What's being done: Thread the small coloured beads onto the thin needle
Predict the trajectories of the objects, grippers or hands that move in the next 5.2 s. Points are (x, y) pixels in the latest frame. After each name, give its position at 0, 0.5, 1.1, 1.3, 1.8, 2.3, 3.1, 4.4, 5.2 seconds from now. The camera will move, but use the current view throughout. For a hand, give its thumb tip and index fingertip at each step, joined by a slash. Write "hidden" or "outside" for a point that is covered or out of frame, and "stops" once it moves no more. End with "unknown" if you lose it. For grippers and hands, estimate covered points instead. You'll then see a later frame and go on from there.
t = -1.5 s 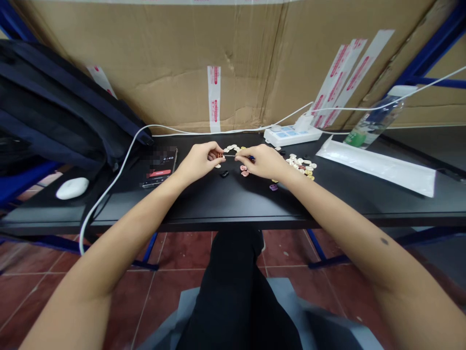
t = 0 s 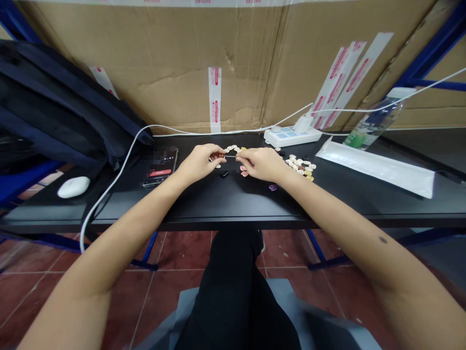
thin needle tool with dark handle: (237, 157) (236, 157) (236, 156) (237, 153) (239, 145) (237, 147) (237, 147) (235, 155) (238, 154)
brown button: (221, 156) (221, 156) (222, 155) (220, 153) (227, 155) (229, 157) (212, 165) hidden hidden
left hand: (225, 161)/(226, 156) (226, 161)/(226, 157) (228, 160)/(227, 156) (226, 158)/(224, 154) (233, 162)/(231, 154) (235, 164)/(234, 156) (215, 172)/(218, 166) (229, 169)/(226, 160) (214, 169)/(214, 166)
right hand: (241, 159)/(239, 165) (241, 160)/(238, 164) (239, 157)/(240, 159) (241, 155)/(242, 157) (236, 149)/(239, 157) (227, 156)/(230, 160) (233, 156)/(236, 160) (231, 163)/(234, 167) (239, 157)/(238, 159)

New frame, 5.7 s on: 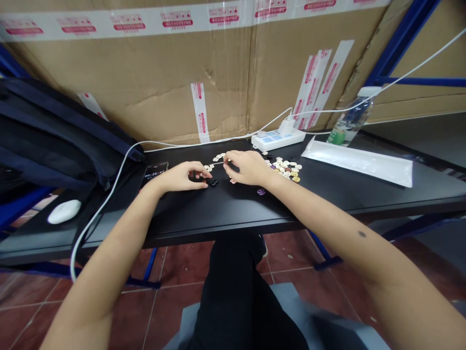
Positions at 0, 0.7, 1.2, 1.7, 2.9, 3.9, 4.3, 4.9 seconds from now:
black button: (213, 182) (209, 169) (209, 166) (209, 166) (208, 166) (208, 166) (209, 168) (208, 163)
left hand: (209, 187)/(213, 180) (214, 175)/(214, 167) (213, 173)/(214, 163) (214, 172)/(215, 164) (213, 171)/(215, 163) (212, 171)/(215, 163) (212, 173)/(216, 166) (214, 169)/(213, 160)

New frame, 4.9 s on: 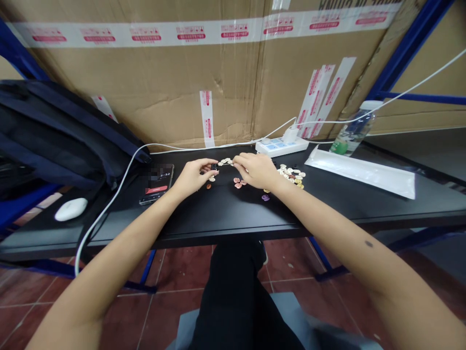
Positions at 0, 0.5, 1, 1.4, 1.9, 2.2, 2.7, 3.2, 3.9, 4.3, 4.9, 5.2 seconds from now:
thin needle tool with dark handle: (232, 164) (230, 168) (234, 161) (232, 168) (227, 177) (225, 180) (223, 181) (225, 176) (238, 161) stops
black button: (215, 167) (222, 173) (223, 169) (219, 185) stops
left hand: (220, 173)/(219, 165) (229, 180)/(225, 172) (227, 177)/(222, 168) (221, 190)/(223, 184) (216, 186)/(218, 184) (210, 187)/(214, 188) (214, 189)/(213, 187) (216, 183)/(217, 184) (226, 181)/(237, 180) (234, 184)/(236, 184) (234, 183)/(236, 182) (232, 183)/(231, 182)
right hand: (236, 164)/(235, 168) (224, 174)/(227, 178) (227, 167)/(231, 171) (232, 173)/(233, 175) (226, 182)/(225, 182) (228, 186)/(226, 184) (222, 188)/(222, 185) (226, 181)/(225, 182) (239, 165)/(237, 163) stops

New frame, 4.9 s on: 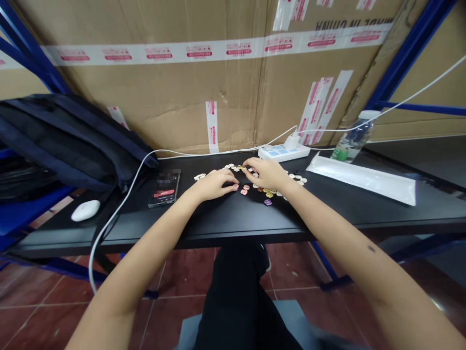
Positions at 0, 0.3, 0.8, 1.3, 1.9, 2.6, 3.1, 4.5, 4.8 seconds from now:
pink button: (236, 185) (233, 182) (227, 171) (225, 172) (226, 174) (226, 174) (224, 170) (230, 177) (229, 181)
left hand: (238, 188)/(239, 187) (236, 187)/(234, 187) (230, 176)/(229, 172) (229, 177)/(229, 173) (229, 177)/(228, 175) (230, 178)/(230, 175) (227, 175)/(227, 172) (231, 180)/(232, 177) (229, 182)/(233, 179)
right hand: (246, 172)/(242, 168) (244, 172)/(241, 169) (245, 173)/(241, 174) (243, 174)/(240, 176) (243, 174)/(238, 176) (243, 175)/(239, 176) (246, 166)/(243, 168) (241, 172)/(242, 176) (241, 178)/(241, 182)

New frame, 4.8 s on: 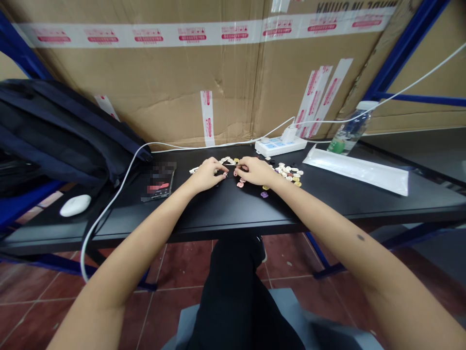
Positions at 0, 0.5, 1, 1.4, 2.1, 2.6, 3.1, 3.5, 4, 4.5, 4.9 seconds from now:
thin needle tool with dark handle: (237, 164) (236, 163) (238, 163) (239, 162) (240, 161) (241, 160) (241, 157) (241, 157) (240, 154) (235, 162) (236, 163)
pink button: (240, 184) (240, 184) (240, 184) (240, 184) (240, 184) (240, 184) (240, 186) (238, 184) (227, 170) (217, 163) (221, 165)
left hand: (225, 175)/(229, 172) (216, 172)/(225, 176) (223, 178)/(231, 180) (222, 178)/(229, 178) (220, 175)/(226, 177) (226, 175)/(232, 177) (235, 186)/(242, 186) (240, 188)/(243, 189) (229, 173)/(233, 170) (219, 167)/(223, 161) (224, 168)/(227, 164)
right hand: (237, 171)/(237, 175) (239, 172)/(237, 174) (241, 170)/(239, 171) (241, 168)/(239, 168) (241, 167)/(239, 167) (242, 166)/(240, 165) (242, 163)/(241, 162) (243, 164)/(241, 163) (244, 156)/(241, 158) (239, 164)/(234, 165) (240, 166)/(235, 167)

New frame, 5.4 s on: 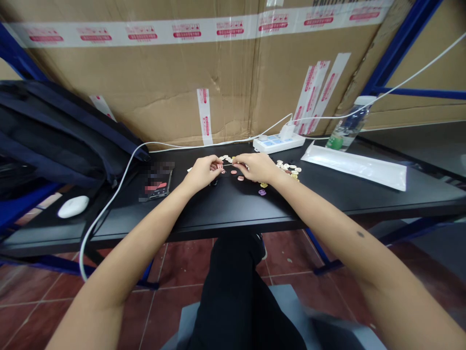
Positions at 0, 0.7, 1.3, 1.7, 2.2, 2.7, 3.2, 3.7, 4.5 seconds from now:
left hand: (224, 170)/(223, 167) (222, 169)/(224, 165) (221, 169)/(225, 164) (222, 166)/(225, 161) (231, 172)/(233, 164) (231, 171)/(232, 167) (232, 172)/(227, 170) stops
right hand: (237, 165)/(234, 168) (237, 164)/(233, 167) (236, 165)/(234, 168) (236, 158)/(235, 161) (229, 165)/(231, 170) (226, 167)/(235, 169) (226, 166)/(233, 169) (229, 164)/(236, 167) (237, 166)/(239, 168)

